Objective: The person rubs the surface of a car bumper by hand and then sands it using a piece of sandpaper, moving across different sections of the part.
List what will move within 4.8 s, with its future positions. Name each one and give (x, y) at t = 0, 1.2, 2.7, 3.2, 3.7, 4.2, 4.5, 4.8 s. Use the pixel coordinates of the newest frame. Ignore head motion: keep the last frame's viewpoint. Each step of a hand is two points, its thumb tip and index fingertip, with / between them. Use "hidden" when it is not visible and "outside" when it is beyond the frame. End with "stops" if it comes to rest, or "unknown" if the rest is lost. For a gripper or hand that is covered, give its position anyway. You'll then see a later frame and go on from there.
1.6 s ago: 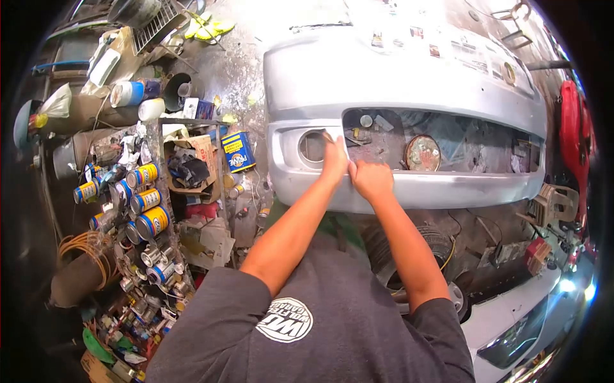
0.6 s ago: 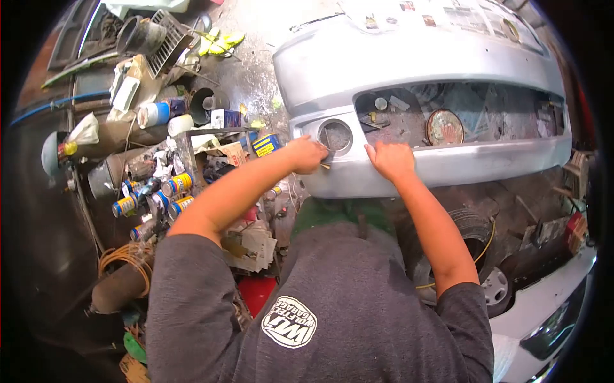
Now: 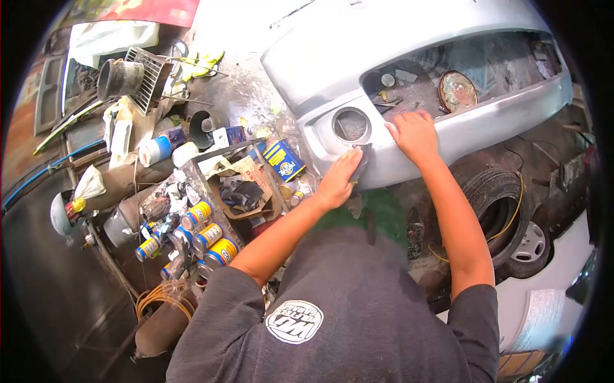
dark gray sandpaper piece: (361, 163) (317, 166) (329, 156) (319, 158) (324, 159) (317, 161) (308, 145) (332, 159)
left hand: (350, 178)/(360, 150) (300, 177)/(321, 156) (320, 172)/(330, 157) (310, 170)/(321, 156) (314, 172)/(324, 158) (313, 173)/(323, 159) (295, 163)/(310, 146) (333, 181)/(330, 157)

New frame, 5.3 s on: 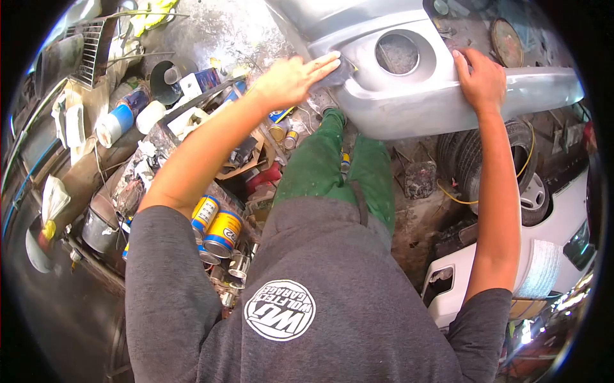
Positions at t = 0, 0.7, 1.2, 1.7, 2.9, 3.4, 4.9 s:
dark gray sandpaper piece: (335, 73) (342, 81) (344, 81) (341, 74) (352, 76) (323, 54) (322, 52)
left hand: (302, 84)/(336, 61) (318, 100)/(337, 70) (319, 99)/(336, 66) (361, 80)/(331, 59) (364, 88)/(336, 64) (343, 60)/(310, 54) (337, 59)/(309, 55)

